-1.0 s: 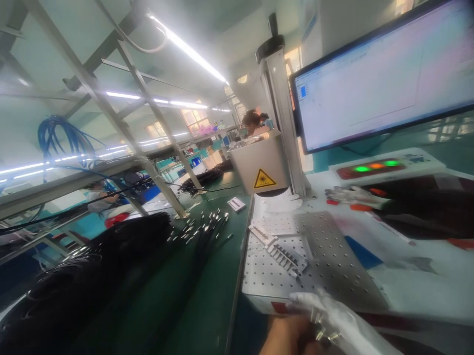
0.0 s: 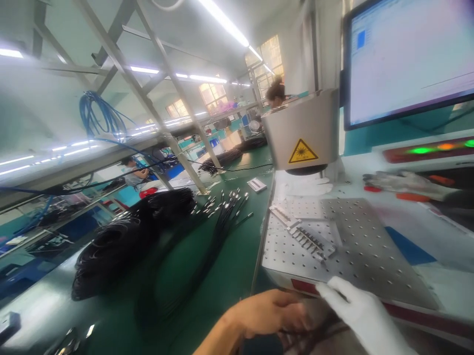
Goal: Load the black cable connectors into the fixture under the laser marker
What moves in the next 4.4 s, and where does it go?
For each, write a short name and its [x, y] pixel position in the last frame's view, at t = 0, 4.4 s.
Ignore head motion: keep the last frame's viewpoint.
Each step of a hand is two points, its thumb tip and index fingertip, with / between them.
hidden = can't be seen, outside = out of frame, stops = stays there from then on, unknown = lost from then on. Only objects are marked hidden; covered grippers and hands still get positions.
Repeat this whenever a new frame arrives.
bunch of black cables with silver connectors: [315, 330] [306, 243]
left hand: [310, 315]/[309, 333] [309, 253]/[302, 261]

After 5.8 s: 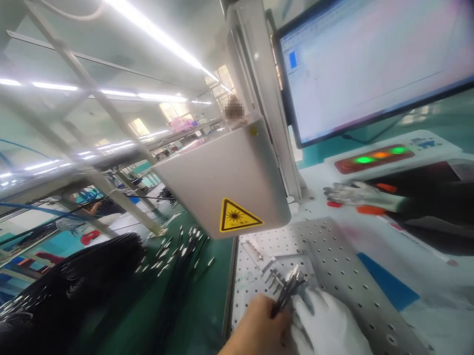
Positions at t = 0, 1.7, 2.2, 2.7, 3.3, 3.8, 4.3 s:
bunch of black cables with silver connectors: [287, 293] [286, 297] [267, 295] [271, 299] [278, 299] [273, 297] [272, 294]
left hand: [292, 315]/[285, 331] [283, 311]/[283, 333] [280, 317]/[265, 328] [269, 317]/[270, 343] [276, 315]/[271, 328] [276, 309]/[269, 322] [273, 298]/[262, 310]

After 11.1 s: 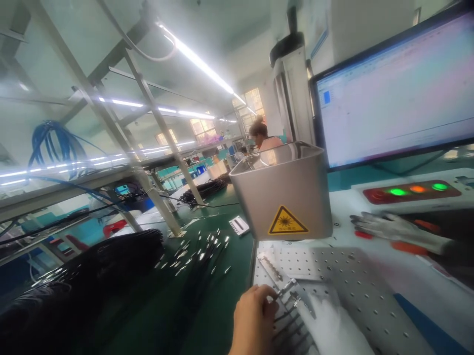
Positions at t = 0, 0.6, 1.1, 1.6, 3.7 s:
bunch of black cables with silver connectors: [287, 314] [294, 317] [293, 322] [291, 317] [287, 330]
left hand: [270, 308]/[277, 304] [272, 312]/[281, 315] [274, 305]/[283, 319] [271, 305]/[279, 314] [261, 253]/[264, 251]
right hand: [324, 326]/[297, 302] [319, 319]/[297, 302] [307, 310]/[296, 304] [306, 335]/[293, 303] unknown

